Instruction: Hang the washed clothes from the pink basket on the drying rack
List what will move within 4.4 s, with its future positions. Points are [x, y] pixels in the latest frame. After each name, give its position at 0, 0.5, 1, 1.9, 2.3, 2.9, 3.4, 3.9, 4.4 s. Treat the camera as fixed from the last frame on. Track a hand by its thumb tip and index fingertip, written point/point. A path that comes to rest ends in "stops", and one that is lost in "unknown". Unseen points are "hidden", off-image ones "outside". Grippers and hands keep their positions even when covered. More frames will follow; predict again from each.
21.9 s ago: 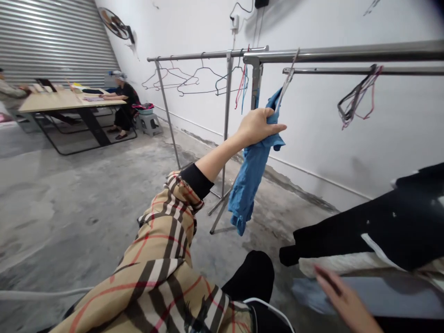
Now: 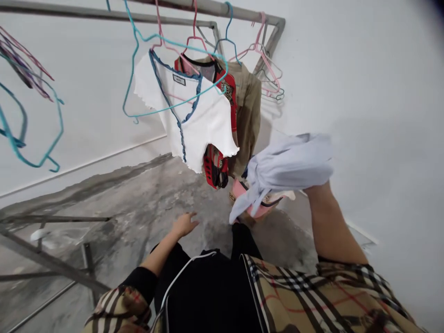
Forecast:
white top with blue trim: [189, 113] [189, 113] [196, 119] [194, 127] [190, 132] [142, 149] [146, 154] [175, 135] [135, 145]
pink wire hanger: [166, 54] [166, 54] [173, 57] [169, 59] [159, 61] [58, 70] [73, 66] [117, 62] [98, 67]
light teal wire hanger: [170, 79] [170, 79] [170, 79] [143, 61] [137, 72] [54, 85] [66, 104] stops

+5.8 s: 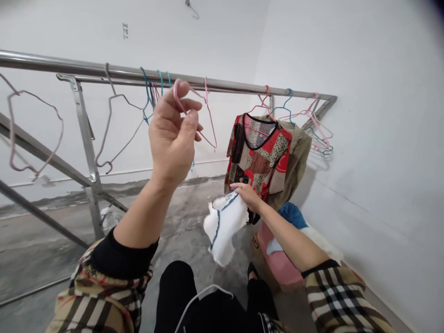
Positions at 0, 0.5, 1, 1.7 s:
white top with blue trim: [225, 225] [307, 231] [316, 207] [296, 210]
pink wire hanger: [198, 113] [209, 123] [219, 133] [219, 133]
right hand: [236, 191]/[228, 187] [323, 186]/[314, 178] [345, 187]/[343, 184] [279, 135]/[273, 143]

